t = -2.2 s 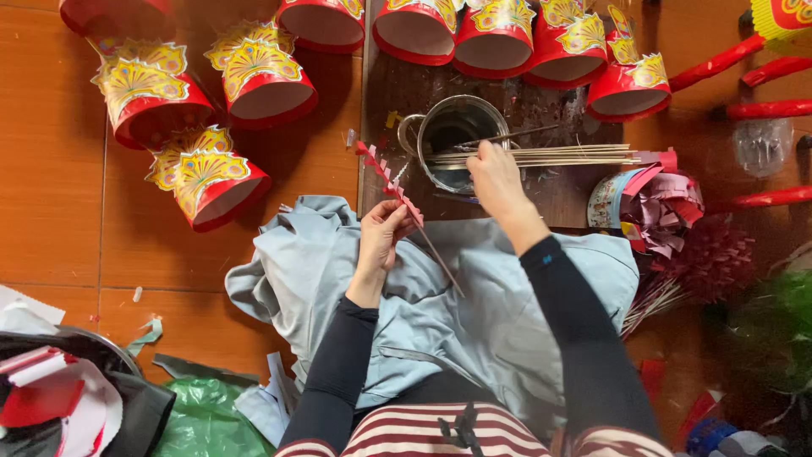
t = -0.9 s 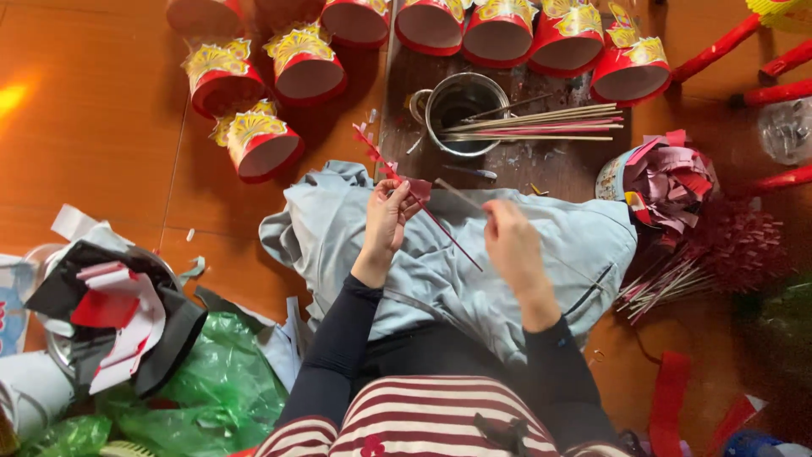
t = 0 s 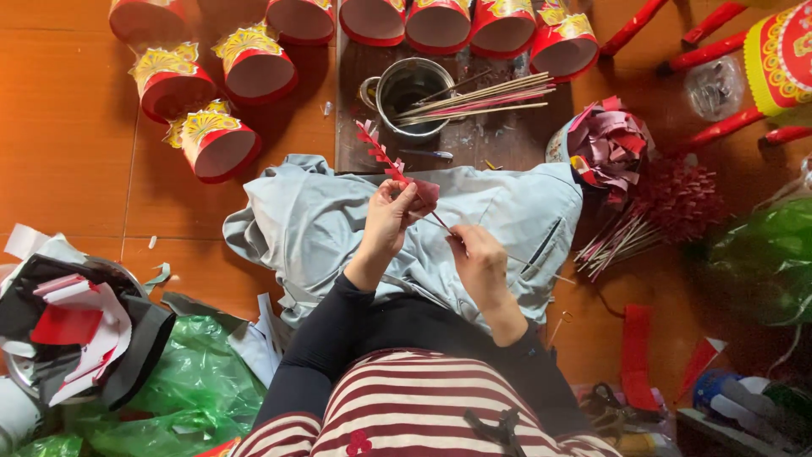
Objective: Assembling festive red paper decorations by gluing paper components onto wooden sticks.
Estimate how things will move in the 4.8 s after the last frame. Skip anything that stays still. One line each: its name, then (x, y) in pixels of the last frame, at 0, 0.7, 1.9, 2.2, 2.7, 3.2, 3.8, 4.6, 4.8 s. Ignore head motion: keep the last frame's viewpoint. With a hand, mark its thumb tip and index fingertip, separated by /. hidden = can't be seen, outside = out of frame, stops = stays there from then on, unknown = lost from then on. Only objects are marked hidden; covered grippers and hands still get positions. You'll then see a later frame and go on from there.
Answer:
wooden stick wrapped in red fringed paper: (412, 190) (433, 187) (712, 177) hidden hidden hidden hidden hidden hidden
thin wooden stick: (510, 256) (520, 274) (676, 228) (673, 181) (646, 81) (666, 79) (435, 206) (445, 229) (469, 236)
red fringed paper strip: hidden hidden hidden hidden hidden (639, 100) (419, 213) (368, 201) (340, 179)
left hand: (409, 184)/(408, 186) (437, 196)/(431, 181) (415, 175)/(414, 164) (410, 176)/(410, 172) (407, 178)/(410, 175) (402, 177)/(404, 174) (395, 206)/(392, 201) (347, 197)/(350, 195) (309, 185)/(309, 181)
right hand: (446, 241)/(456, 228) (471, 241)/(473, 229) (667, 242)/(668, 239) (666, 189)/(660, 191) (635, 110)/(639, 100) (656, 100)/(656, 89) (421, 203)/(416, 207) (409, 207)/(411, 208) (417, 200)/(423, 180)

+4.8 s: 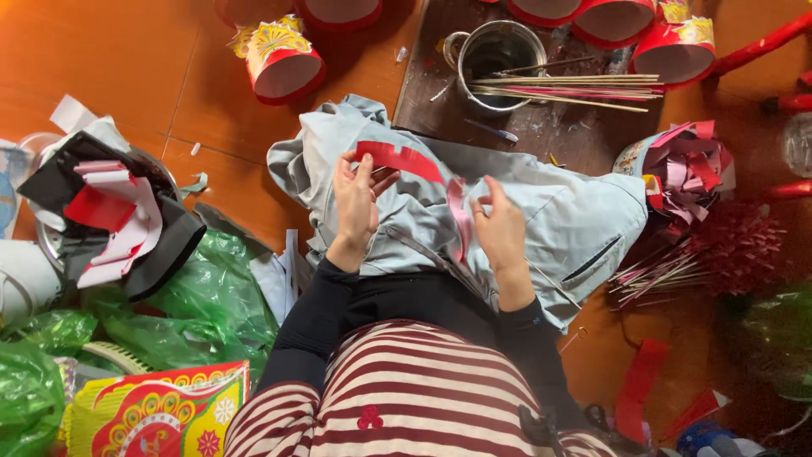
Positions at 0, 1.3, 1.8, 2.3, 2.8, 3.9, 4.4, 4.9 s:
thin wooden stick: (518, 251) (545, 239) (565, 277) (568, 278) (562, 275) (530, 222) (541, 232) (519, 227)
red fringed paper strip: (401, 157) (487, 204) (501, 192) (507, 191) (486, 205) (451, 188) (459, 198) (443, 187)
pink and red fringed paper strip: (459, 218) (493, 232) stops
left hand: (369, 157)/(369, 152) (476, 185)/(476, 170) (484, 188)/(483, 168) (482, 196)/(493, 184) (477, 196)/(481, 195) (439, 177)/(436, 170) (445, 187)/(443, 182) (441, 174)/(437, 165)
right hand: (473, 200)/(485, 180) (522, 224)/(531, 208) (533, 240)/(533, 223) (530, 242)/(528, 227) (525, 233)/(525, 223) (570, 271)/(572, 282) (623, 274)/(602, 269) (670, 348)/(684, 337)

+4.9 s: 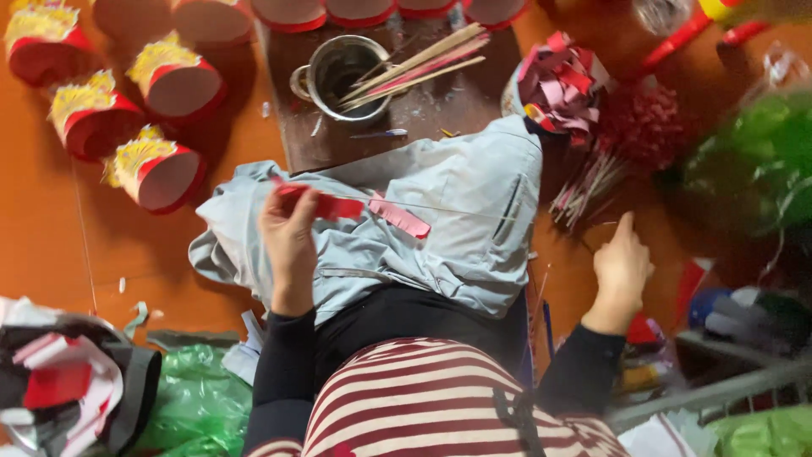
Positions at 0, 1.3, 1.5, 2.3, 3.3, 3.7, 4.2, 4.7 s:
thin wooden stick: (406, 204) (375, 206) (376, 210) (369, 203) (358, 185) (353, 176) (353, 175) (351, 170)
red fringed paper strip: (317, 203) (344, 193) (345, 187) (330, 167) (311, 159) stops
thin wooden stick: hidden hidden hidden hidden hidden hidden (440, 133) (415, 176)
left hand: (308, 193)/(301, 187) (358, 198)/(357, 197) (367, 200)/(368, 197) (362, 190)/(361, 191) (332, 171)/(336, 170) (337, 168)/(337, 167) stops
right hand: (602, 242)/(610, 226) (384, 216)/(384, 206) (384, 216)/(386, 212) (376, 209)/(378, 212) (368, 141)/(371, 142) (388, 109)/(385, 109) (396, 139)/(387, 132) (375, 169)/(365, 160)

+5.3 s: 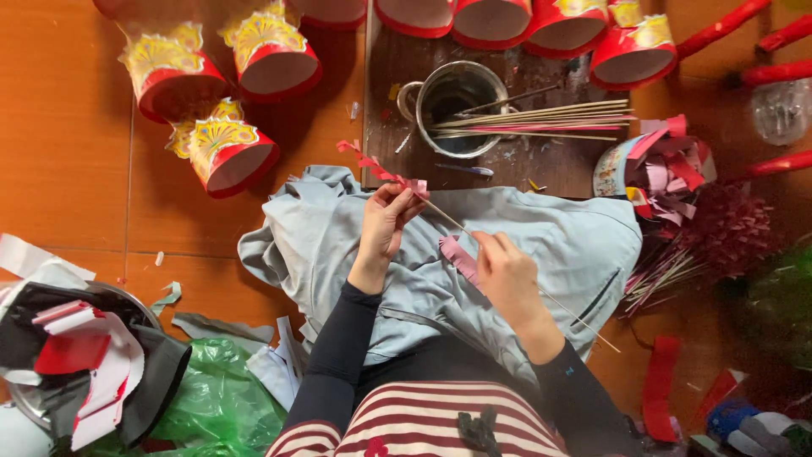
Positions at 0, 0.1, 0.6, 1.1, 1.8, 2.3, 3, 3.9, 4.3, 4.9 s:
thin wooden stick: (429, 204) (435, 211) (480, 247) (494, 259) (708, 226) hidden hidden hidden hidden hidden
red fringed paper strip: (382, 171) (387, 175) (446, 193) (462, 204) (740, 163) hidden hidden hidden hidden hidden
pink and red fringed paper strip: (461, 260) (461, 260) (461, 260) (461, 260) (472, 253) (470, 252) (500, 282) (515, 275) (492, 252) (484, 246)
thin wooden stick: (520, 272) (515, 267) (563, 331) (585, 348) (684, 280) (683, 278) (548, 322) (571, 341) (556, 334) (536, 314)
left hand: (406, 190)/(403, 190) (411, 195)/(408, 194) (474, 242)/(466, 224) (494, 256)/(472, 215) (493, 293)/(496, 272) (491, 279)/(490, 272) (508, 295)/(506, 271) (489, 284)/(500, 284) (486, 274)/(486, 269) (499, 270)/(495, 249)
right hand: (480, 251)/(471, 234) (478, 256)/(486, 243) (526, 301)/(521, 294) (536, 316)/(533, 305) (667, 301)/(668, 290) (675, 297)/(678, 288) (514, 298)/(519, 264) (532, 317)/(526, 299) (526, 320)/(527, 297) (522, 303)/(529, 302)

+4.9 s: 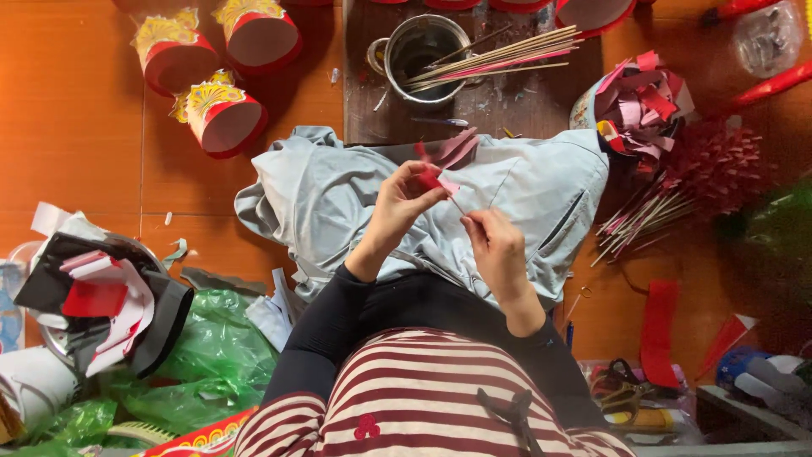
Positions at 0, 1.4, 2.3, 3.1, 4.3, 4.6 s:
pink and red fringed paper strip: (434, 175) (426, 166) (430, 156) (387, 135) (350, 111) (350, 110)
thin wooden stick: (480, 231) (461, 214) (465, 212) (421, 177) (392, 154) (392, 151)
thin wooden stick: hidden hidden hidden hidden (498, 146) (448, 149)
left hand: (441, 190)/(439, 172) (441, 202)/(437, 196) (450, 195)/(447, 191) (394, 164)/(404, 165) (375, 135)/(374, 136) (374, 132)/(377, 134)
right hand: (464, 220)/(471, 219) (458, 216)/(463, 212) (464, 216)/(475, 215) (424, 184)/(421, 187) (455, 133)/(448, 121) (447, 151)/(439, 138)

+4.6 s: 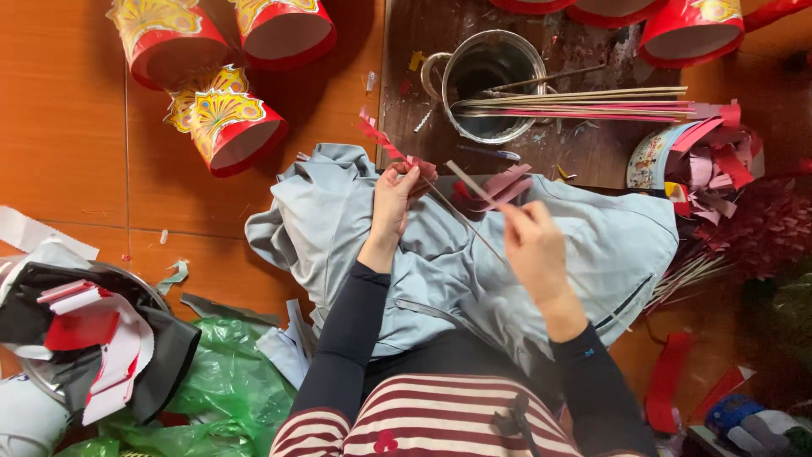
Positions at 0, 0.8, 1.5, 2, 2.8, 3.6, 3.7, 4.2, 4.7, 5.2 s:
pink and red fringed paper strip: (395, 151) (419, 175) (449, 218) (452, 198) outside hidden hidden hidden hidden hidden
thin wooden stick: (434, 190) (454, 217) (515, 293) (521, 272) outside hidden hidden hidden hidden hidden
pink and red fringed paper strip: (497, 187) (497, 187) (497, 187) (497, 187) (474, 187) (535, 262) (512, 278) (515, 290) (558, 275) (520, 265)
thin wooden stick: (514, 218) (524, 281) (594, 386) (608, 371) (765, 312) (620, 335) (622, 341) (626, 351) (612, 349) (545, 327)
left hand: (415, 167)/(416, 168) (437, 195)/(437, 193) (502, 276)/(501, 268) (501, 249)/(485, 197) (442, 191)/(441, 186) (502, 262)/(490, 252) (506, 278)/(490, 265) (510, 297)/(499, 286) (508, 291)/(508, 279) (501, 274)/(500, 266)
right hand: (512, 219)/(505, 205) (488, 269)/(497, 262) (570, 364)/(581, 362) (579, 350)/(589, 344) (746, 329)/(737, 321) (585, 309)/(586, 291) (579, 316)/(576, 301) (573, 324)/(565, 313) (568, 325)/(565, 316) (526, 313)/(511, 292)

